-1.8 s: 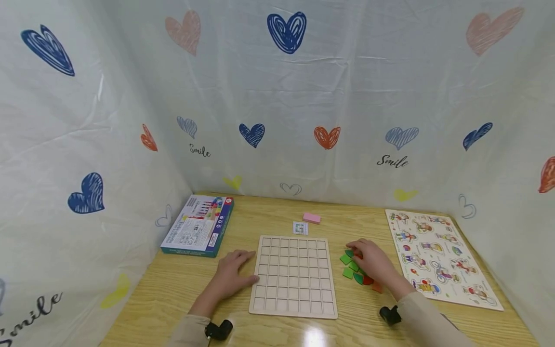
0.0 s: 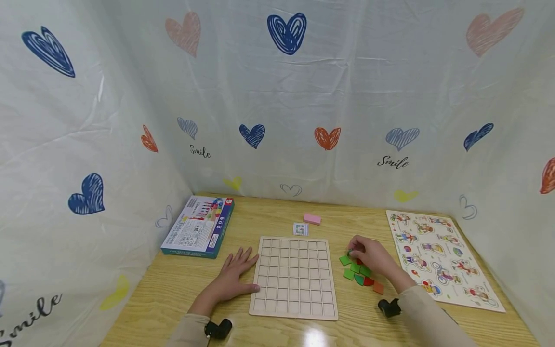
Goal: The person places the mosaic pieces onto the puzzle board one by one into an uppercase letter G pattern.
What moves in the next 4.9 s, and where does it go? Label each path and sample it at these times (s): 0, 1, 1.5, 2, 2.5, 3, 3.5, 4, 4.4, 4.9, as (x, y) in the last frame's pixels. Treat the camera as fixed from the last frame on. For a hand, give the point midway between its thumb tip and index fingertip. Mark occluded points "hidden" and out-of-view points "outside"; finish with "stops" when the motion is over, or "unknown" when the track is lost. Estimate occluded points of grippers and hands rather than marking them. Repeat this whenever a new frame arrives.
dark green quarter-circle tile: (351, 254) (319, 250) (298, 248) (283, 248) (274, 250) stops
right hand: (349, 255) (317, 252) (296, 250) (280, 249) (271, 251) (271, 254) (271, 255) (272, 254) (275, 253) (288, 253)

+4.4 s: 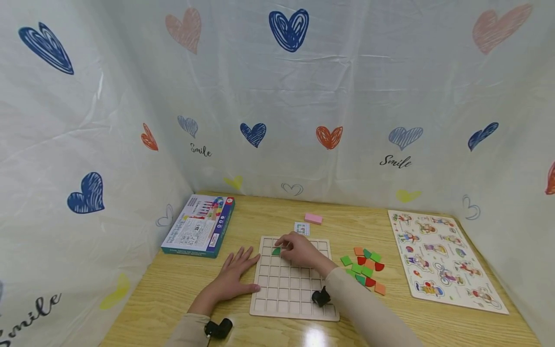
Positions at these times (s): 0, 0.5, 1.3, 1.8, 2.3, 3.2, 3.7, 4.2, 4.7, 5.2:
light green square tile: (345, 260) (345, 260) (345, 260) (345, 260) (346, 261) (341, 257) (326, 253) (305, 250) (288, 250) (285, 252)
right hand: (275, 253) (289, 253) (330, 254) (343, 259) (345, 263) (341, 256) (325, 252) (303, 250) (287, 251) (283, 253)

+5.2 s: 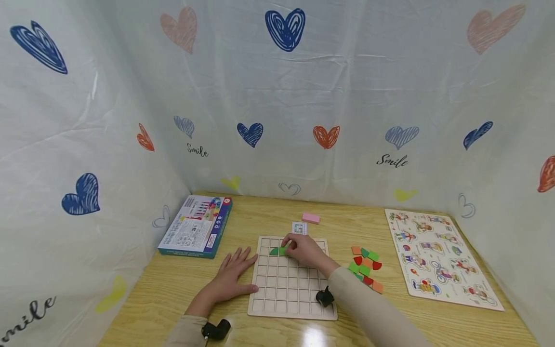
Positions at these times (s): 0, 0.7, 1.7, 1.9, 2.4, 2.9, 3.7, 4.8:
orange square tile: (356, 250) (356, 250) (356, 250) (356, 250) (356, 250) (356, 250) (356, 249) (341, 250)
right hand: (281, 252) (280, 254) (304, 255) (314, 256) (342, 254) (354, 251) (353, 251) (340, 250)

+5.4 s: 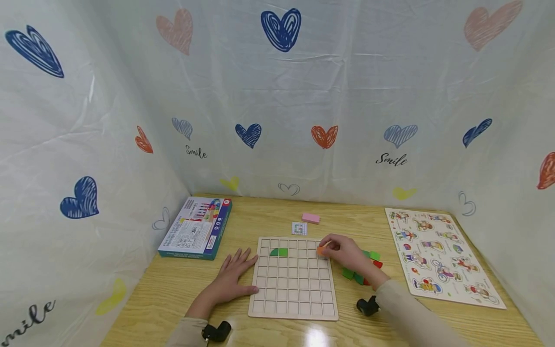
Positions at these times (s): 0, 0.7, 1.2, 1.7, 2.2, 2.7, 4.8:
orange square tile: (322, 251) (299, 251) (294, 251) stops
right hand: (318, 251) (296, 251) (290, 252) (289, 256) (289, 255) (295, 254) (362, 257)

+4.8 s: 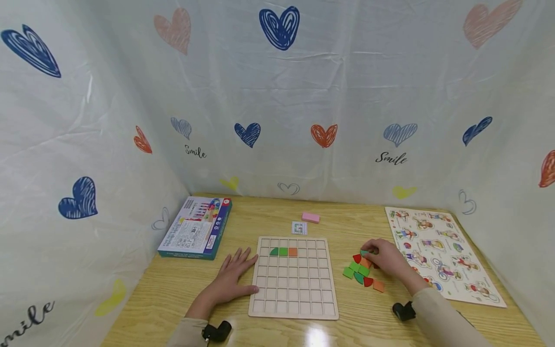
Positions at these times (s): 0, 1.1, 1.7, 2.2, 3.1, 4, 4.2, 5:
dark green quarter-circle tile: (364, 253) (355, 244) (340, 248) (316, 250) (303, 251) stops
right hand: (362, 256) (353, 246) (339, 249) (315, 249) (300, 250) (298, 255) (298, 254) (328, 256)

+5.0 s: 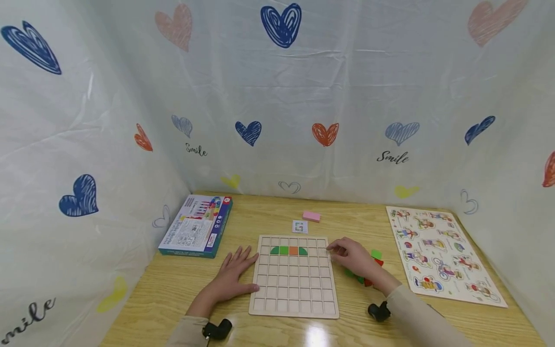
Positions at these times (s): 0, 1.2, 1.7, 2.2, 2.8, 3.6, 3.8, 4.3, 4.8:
light green square tile: (376, 254) (372, 255) (369, 256) (362, 252) (329, 254) (283, 257) (278, 257) (273, 258) (272, 259)
right hand: (328, 255) (370, 258) (367, 259) (359, 254) (327, 255) (281, 258) (276, 258) (270, 261) (270, 263)

